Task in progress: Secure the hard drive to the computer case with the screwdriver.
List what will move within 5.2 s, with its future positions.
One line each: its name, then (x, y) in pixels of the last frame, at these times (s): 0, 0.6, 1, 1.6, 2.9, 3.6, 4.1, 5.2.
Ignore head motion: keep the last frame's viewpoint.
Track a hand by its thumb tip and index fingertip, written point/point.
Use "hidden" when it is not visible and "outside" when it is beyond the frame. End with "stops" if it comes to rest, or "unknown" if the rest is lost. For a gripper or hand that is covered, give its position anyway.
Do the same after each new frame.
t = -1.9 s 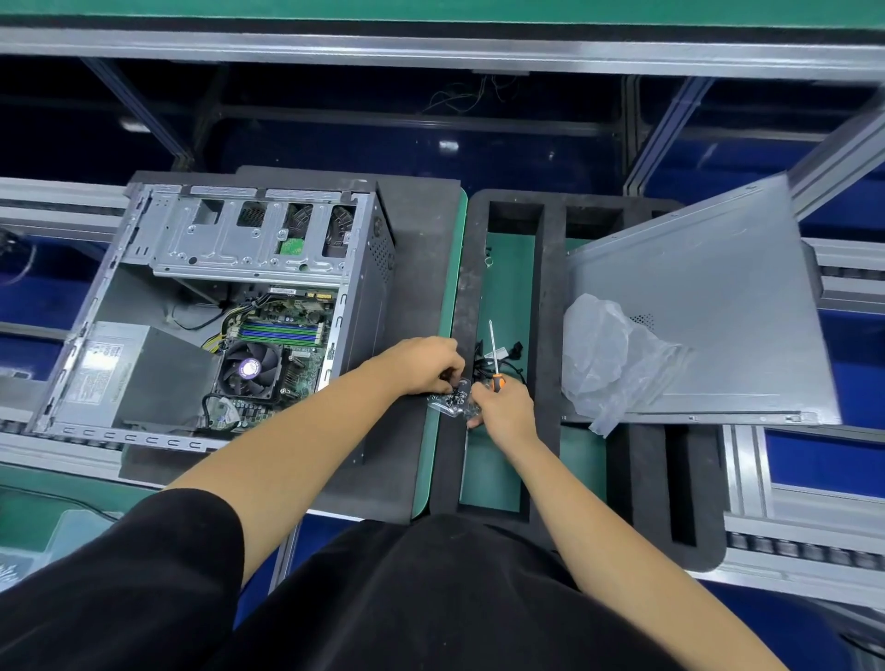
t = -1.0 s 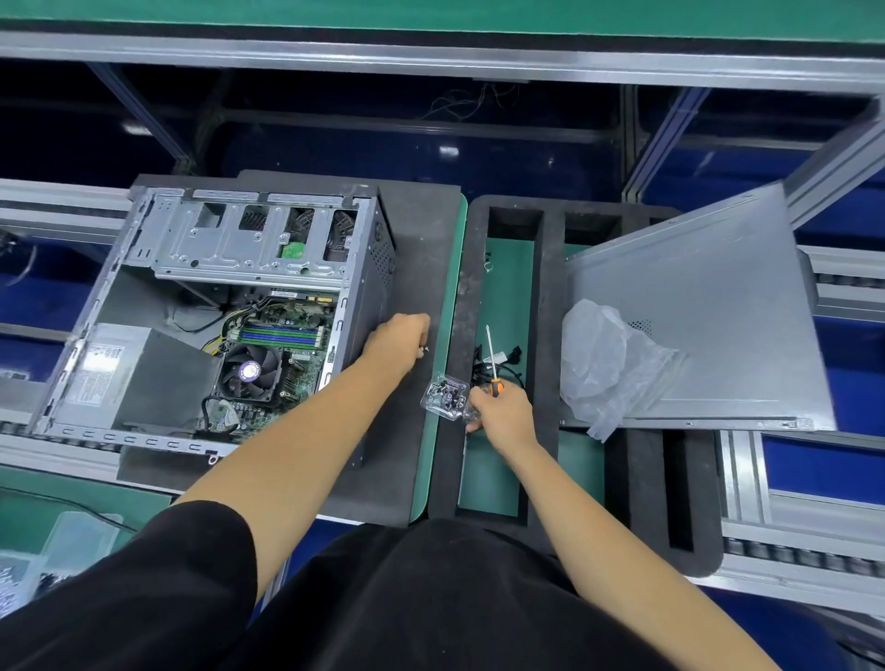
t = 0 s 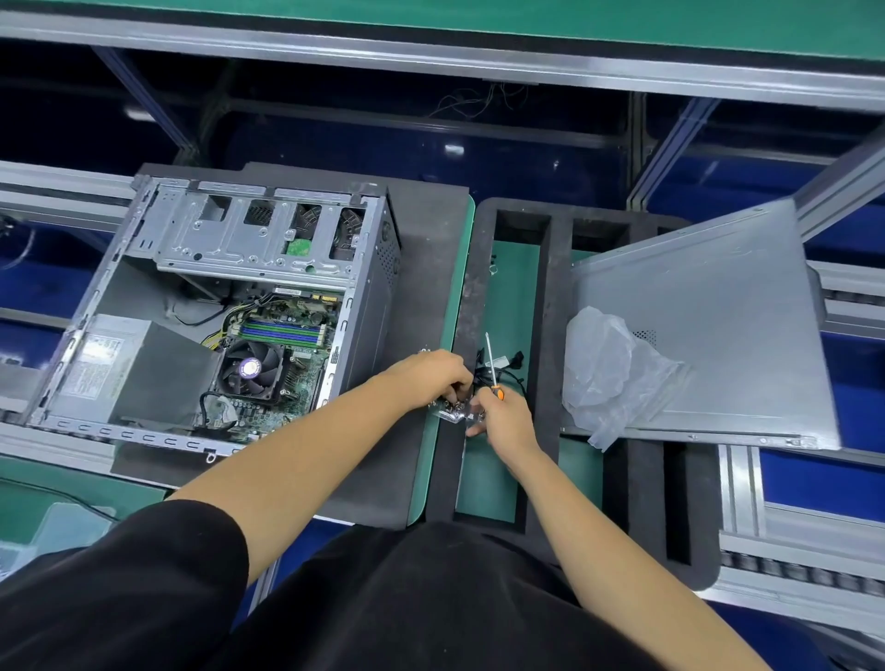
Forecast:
left hand: (447, 393)/(456, 398) (454, 402)/(458, 397) (454, 385)/(457, 382) (455, 414)/(460, 392) (413, 310)/(415, 317) (441, 375)/(441, 348) (438, 408)/(448, 376) (457, 395)/(455, 389)

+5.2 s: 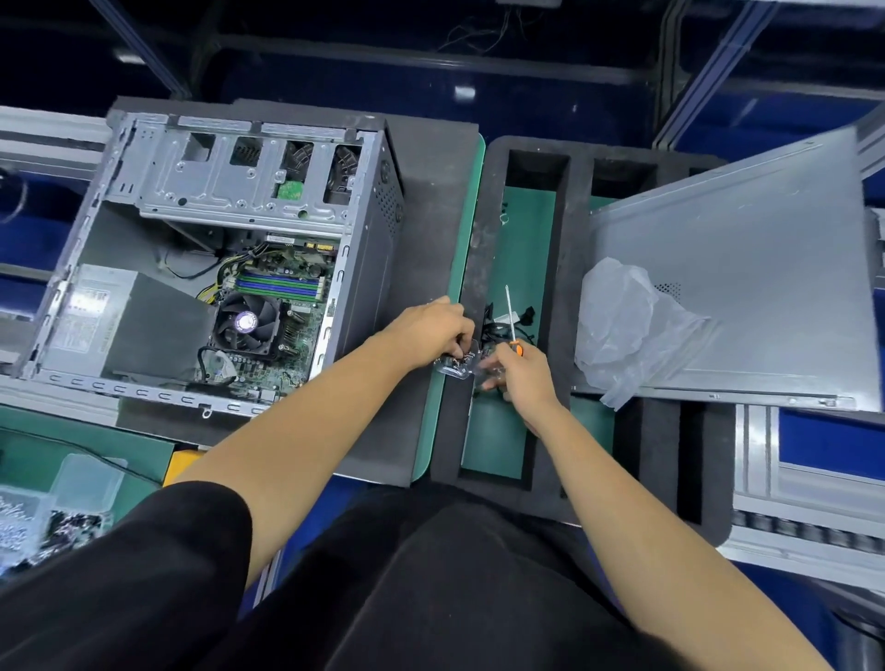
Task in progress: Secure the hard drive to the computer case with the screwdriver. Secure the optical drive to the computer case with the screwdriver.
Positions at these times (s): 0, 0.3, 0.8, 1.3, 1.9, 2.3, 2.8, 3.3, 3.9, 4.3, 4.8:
orange and black screwdriver: (517, 344) (515, 341) (508, 345) (497, 338) (489, 335) (488, 334) (487, 328) (485, 323) (495, 321) (506, 314) (449, 206)
small metal screws: (431, 305) (431, 305) (431, 305) (431, 305) hidden hidden hidden (421, 275) hidden hidden hidden
left hand: (463, 351)/(461, 345) (459, 338)/(459, 337) (446, 349)/(449, 346) (405, 297)/(417, 291) (436, 314)/(450, 305) (427, 319)/(435, 308) (429, 267)/(420, 259) (419, 265)/(426, 262) (465, 310)/(459, 296) (458, 284)/(443, 291) (362, 191)/(367, 190)
right hand: (494, 354)/(488, 365) (496, 353)/(495, 359) (488, 355)/(488, 364) (476, 339)/(470, 354) (470, 337)/(465, 354) (469, 338)/(463, 352) (480, 331)/(464, 343) (476, 330)/(473, 351) (493, 324)/(474, 336) (497, 320)/(487, 337) (449, 221)/(449, 222)

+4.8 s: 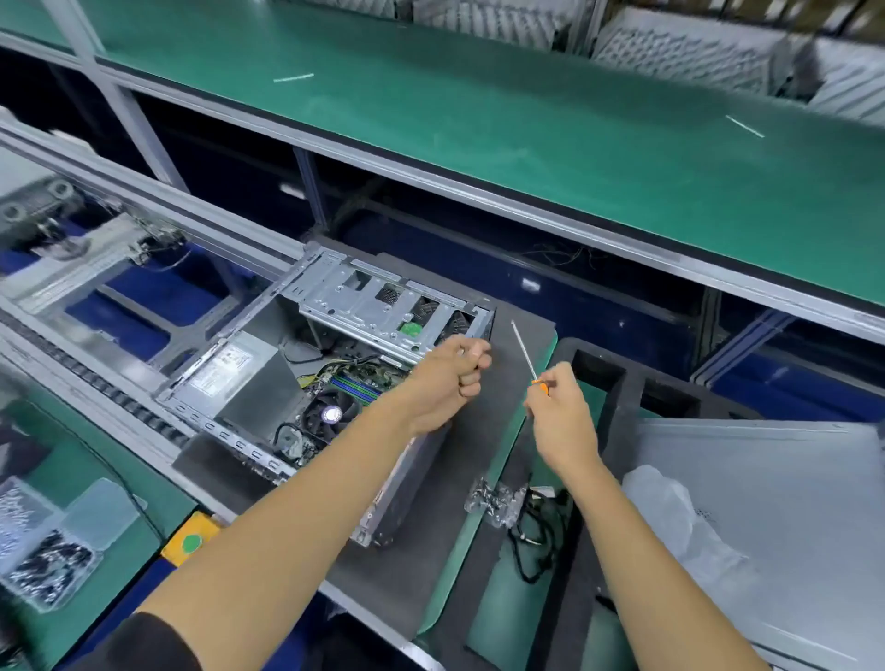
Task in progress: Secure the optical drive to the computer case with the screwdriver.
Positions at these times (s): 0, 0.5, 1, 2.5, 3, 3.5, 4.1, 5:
orange and black screwdriver: (539, 383) (434, 329) (414, 308) (397, 289) (409, 295) (427, 295) (433, 293) (425, 301)
left hand: (478, 352)/(484, 353) (378, 299)/(374, 297) (371, 292)/(368, 294) (373, 302)/(380, 305) (366, 289)/(383, 295) (342, 310)/(352, 336) (381, 313)/(408, 341) (394, 366)/(395, 373)
right hand: (535, 394)/(537, 395) (444, 336)/(445, 331) (423, 311)/(428, 309) (413, 287)/(405, 285) (426, 300)/(415, 296) (440, 297)/(443, 297) (450, 288)/(456, 283) (440, 291)/(447, 286)

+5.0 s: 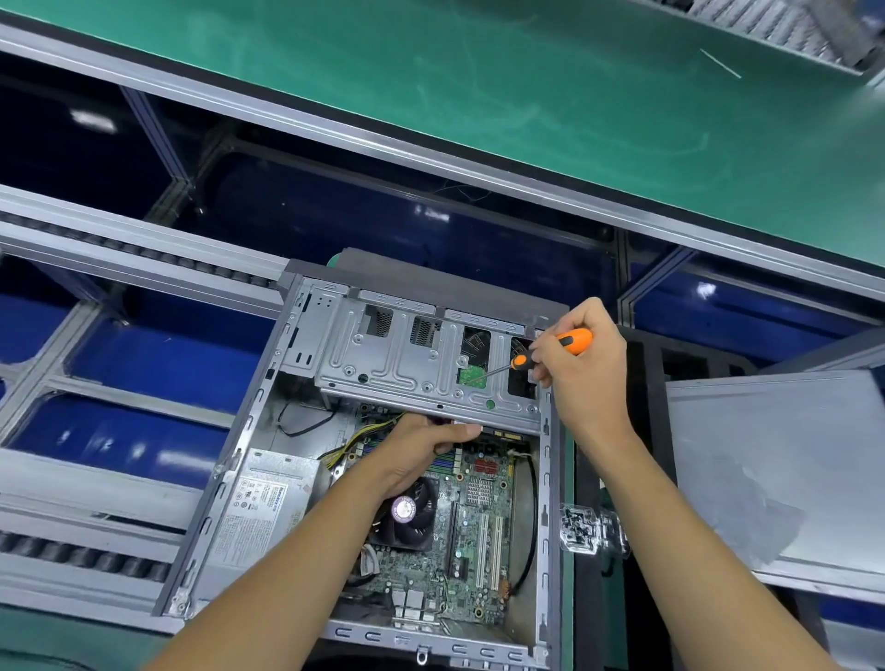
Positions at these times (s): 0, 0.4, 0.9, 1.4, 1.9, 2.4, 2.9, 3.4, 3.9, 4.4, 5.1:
orange and black screwdriver: (526, 360) (516, 363) (508, 359) (477, 358) (469, 352) (473, 355) (470, 359) (469, 356) (467, 356) (469, 367) (468, 359)
left hand: (481, 437)/(474, 439) (477, 441)/(470, 444) (479, 433)/(477, 436) (483, 422)/(438, 435) (483, 424)/(452, 433) (483, 426)/(427, 438) (478, 430)/(430, 434) (477, 430)/(437, 438) (474, 429)/(432, 433) (478, 429)/(441, 439) (476, 426)/(468, 441)
right hand: (543, 344)/(558, 341) (531, 345)/(545, 343) (520, 339)/(537, 336) (483, 353)/(475, 338) (478, 341)/(475, 325) (477, 330)/(473, 334) (477, 338)/(476, 335) (473, 334)/(466, 325) (485, 332)/(459, 336) (473, 332)/(471, 331) (482, 339)/(456, 335)

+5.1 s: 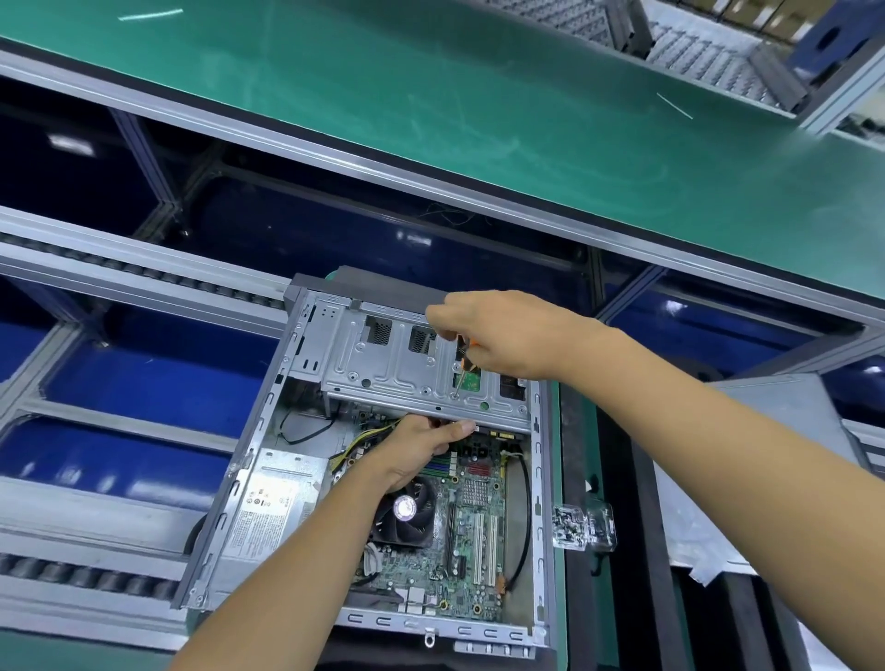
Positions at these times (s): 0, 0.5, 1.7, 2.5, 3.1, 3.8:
orange and black screwdriver: (467, 360) (469, 364) (470, 360) (466, 364) (470, 356) (488, 356)
left hand: (472, 426)/(464, 442) (473, 425)/(465, 441) (472, 432)/(451, 457) (473, 431)/(429, 437) (474, 431)/(436, 443) (429, 443)/(435, 441)
right hand: (479, 341)/(457, 338) (475, 333)/(472, 325) (471, 322)/(473, 328) (462, 334)/(465, 329) (477, 333)/(464, 320) (503, 334)/(505, 332)

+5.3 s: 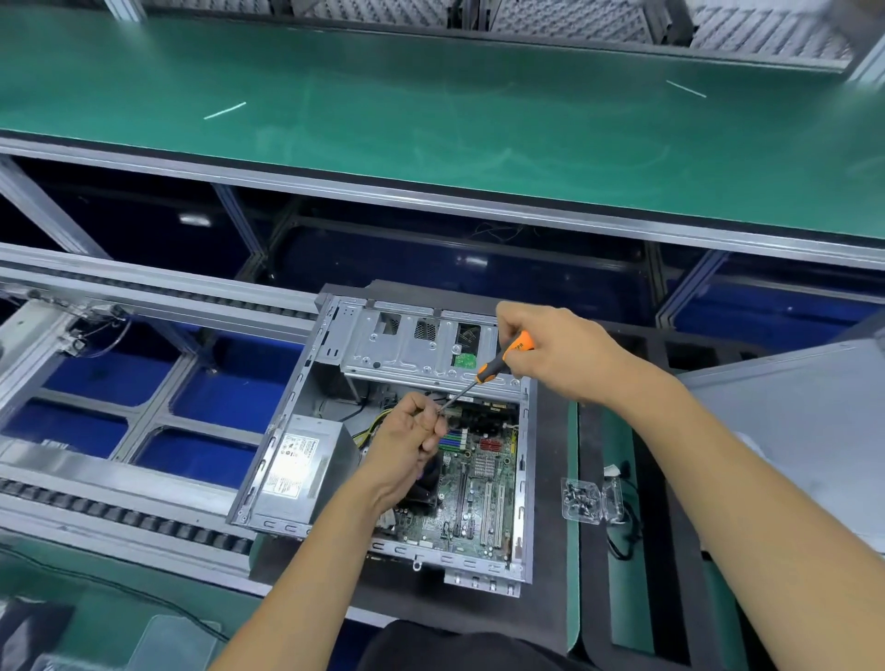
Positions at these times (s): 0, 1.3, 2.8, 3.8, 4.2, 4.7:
orange and black screwdriver: (488, 371) (502, 354) (473, 296) (463, 302) stops
left hand: (436, 405)/(434, 413) (449, 391)/(452, 399) (454, 339)/(455, 339) (459, 348)/(452, 349) stops
right hand: (516, 359)/(514, 352) (523, 335)/(526, 336) (477, 275)/(481, 271) (461, 278)/(467, 276) (469, 279)/(459, 280) (470, 287)/(469, 283)

